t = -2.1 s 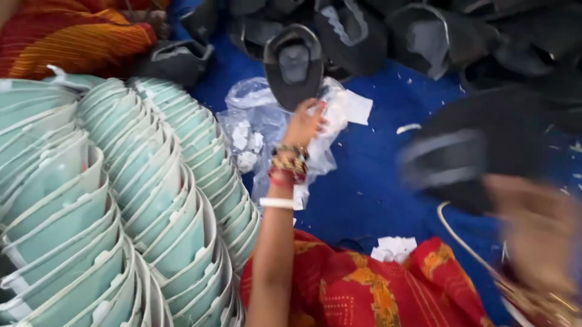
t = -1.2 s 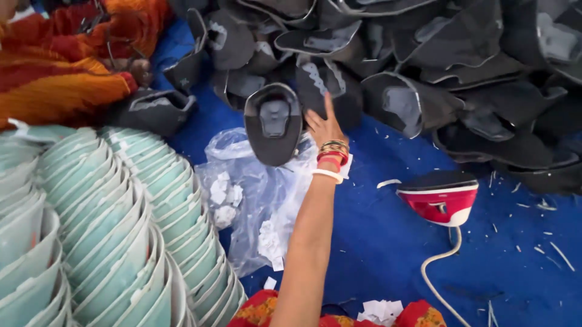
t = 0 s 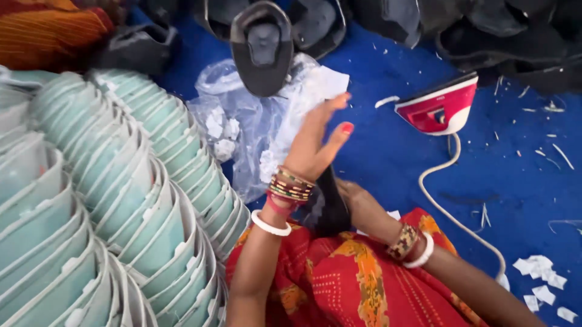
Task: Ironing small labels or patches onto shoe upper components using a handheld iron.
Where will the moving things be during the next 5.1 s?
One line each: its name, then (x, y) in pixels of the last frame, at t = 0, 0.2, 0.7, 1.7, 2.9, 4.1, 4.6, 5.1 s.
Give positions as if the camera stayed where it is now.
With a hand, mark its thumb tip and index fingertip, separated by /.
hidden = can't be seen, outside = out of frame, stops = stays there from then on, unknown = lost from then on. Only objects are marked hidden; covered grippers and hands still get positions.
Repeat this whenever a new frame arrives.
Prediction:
pink and white electric iron: (438, 107) (438, 107) (438, 107) (438, 107) (438, 107) (399, 126) (389, 120) (388, 130)
black shoe upper: (326, 204) (350, 192) (335, 167) (353, 159) (351, 176) (349, 178) (351, 179) (354, 185)
left hand: (351, 129)/(343, 114) (352, 169)/(357, 159) (361, 174)/(358, 162) (372, 180)/(365, 161) (371, 191)/(371, 164) (373, 189)/(370, 161) (370, 190)/(371, 176) (373, 193)/(374, 180)
right hand: (333, 199)/(325, 178) (356, 162)/(343, 145) (342, 167)/(334, 160) (284, 191)/(279, 185) (368, 132)/(369, 131) (371, 141)/(392, 127) (363, 132)/(381, 116) (363, 135)/(381, 124)

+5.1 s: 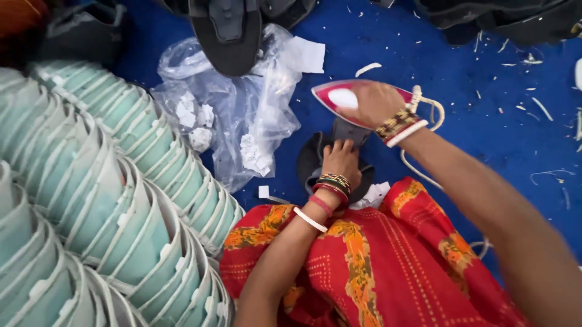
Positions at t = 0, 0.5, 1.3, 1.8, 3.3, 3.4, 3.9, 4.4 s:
pink and white electric iron: (364, 102) (357, 106) (360, 113) (404, 85) (405, 75) stops
black shoe upper: hidden outside outside outside outside outside (298, 164) (316, 162)
left hand: (354, 169)/(353, 155) (348, 167)/(348, 158) (346, 163)/(346, 158) (345, 165)/(352, 154) outside outside (290, 106)/(277, 106) (345, 174)/(347, 153)
right hand: (337, 110)/(354, 95) (330, 120)/(347, 107) (334, 116)/(352, 100) (446, 77)/(421, 80) outside (565, 155)/(561, 144) (304, 144)/(306, 141) (342, 123)/(347, 112)

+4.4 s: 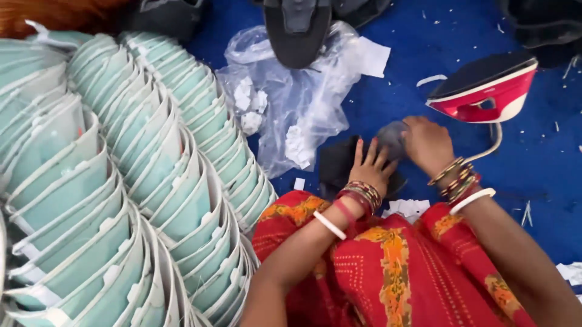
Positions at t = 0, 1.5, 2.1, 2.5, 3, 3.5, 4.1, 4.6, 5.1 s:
pink and white electric iron: (484, 89) (484, 89) (484, 89) (484, 89) (477, 85) (435, 125) (429, 130) (426, 125) (424, 78)
black shoe upper: (362, 163) (380, 155) (367, 160) (371, 161) (371, 163) (365, 163) (361, 162) (357, 161) (361, 156)
small white label: hidden hidden (410, 140) (410, 139) (410, 141) (406, 139) hidden hidden (402, 129)
left hand: (390, 181)/(395, 161) (412, 181)/(399, 152) (411, 182)/(400, 149) (415, 182)/(406, 139) (416, 183)/(403, 143) (416, 181)/(400, 140) (413, 174)/(391, 150) (410, 174)/(387, 151) (408, 170)/(386, 148)
right hand: (399, 130)/(406, 120) (292, 169)/(291, 166) (416, 139)/(417, 135) (416, 138)/(419, 135) (481, 106)/(499, 98) (405, 131)/(433, 117) (399, 136)/(426, 122) (397, 132)/(419, 116) (419, 68)/(441, 67)

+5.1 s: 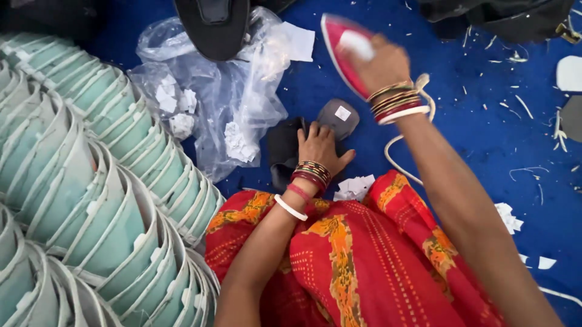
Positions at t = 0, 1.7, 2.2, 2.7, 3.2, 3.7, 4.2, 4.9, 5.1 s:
pink and white electric iron: (356, 58) (403, 60) stops
black shoe upper: hidden outside outside outside (315, 84) (298, 100) (304, 150) (322, 138) (324, 136)
left hand: (354, 154)/(330, 134) (293, 78)/(299, 61) outside outside (261, 98)/(210, 74) (265, 94)/(277, 98) (331, 159)/(335, 141) (350, 153)/(344, 132) (349, 154)/(346, 133)
right hand: (350, 49)/(371, 46) (496, 134)/(499, 120) unknown

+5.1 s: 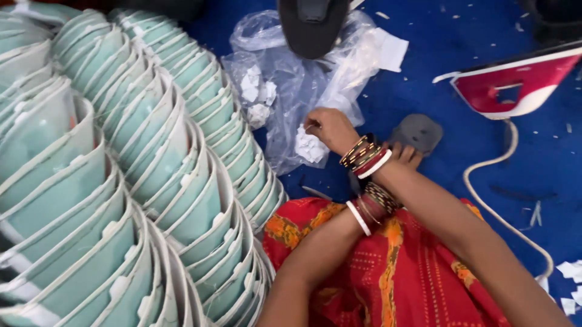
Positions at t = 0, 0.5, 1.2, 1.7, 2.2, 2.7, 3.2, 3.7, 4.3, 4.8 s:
pink and white electric iron: (511, 84) (511, 84) (511, 84) (521, 72) (466, 112) (454, 118) (446, 113) (447, 115) (495, 88) (515, 96)
black shoe upper: (398, 153) (382, 155) (382, 162) (384, 163) (378, 162) (376, 162) (374, 160) (374, 157) (387, 167) (440, 176)
left hand: (420, 175)/(420, 153) (412, 177)/(419, 148) (416, 181)/(424, 148) (415, 183)/(422, 151) (414, 184)/(421, 152) (416, 179)/(420, 150) (415, 176)/(413, 153) (412, 175)/(412, 152) (407, 184)/(414, 154) (454, 144)/(462, 122)
right hand: (309, 132)/(309, 127) (429, 128)/(427, 123) (432, 124)/(430, 121) (503, 103)/(515, 89) (424, 125)/(453, 114) (413, 126)/(437, 117) (406, 115)/(430, 106) (407, 125)/(431, 115) (540, 89)/(505, 95) (453, 179)/(455, 158)

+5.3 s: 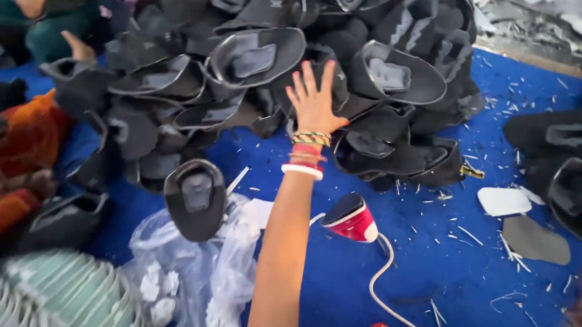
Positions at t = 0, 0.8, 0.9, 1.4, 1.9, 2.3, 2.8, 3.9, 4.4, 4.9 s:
pink and white electric iron: (351, 219) (351, 219) (351, 219) (351, 219) (351, 219) (351, 219) (351, 219) (351, 219) (351, 219) (332, 202)
black shoe upper: (397, 74) (312, 144) (305, 149) (255, 255) (279, 297) (277, 296) (298, 279) (286, 293) stops
black shoe upper: (327, 84) (253, 167) (254, 178) (241, 189) stops
left hand: (343, 123)/(329, 63) (257, 219)/(247, 182) (248, 225)/(250, 200) (218, 252)/(232, 239) (279, 277)/(263, 246) (312, 295)/(305, 269) (326, 300)/(318, 274) (314, 298)/(301, 260) (316, 291)/(298, 249) (318, 290)/(299, 250)

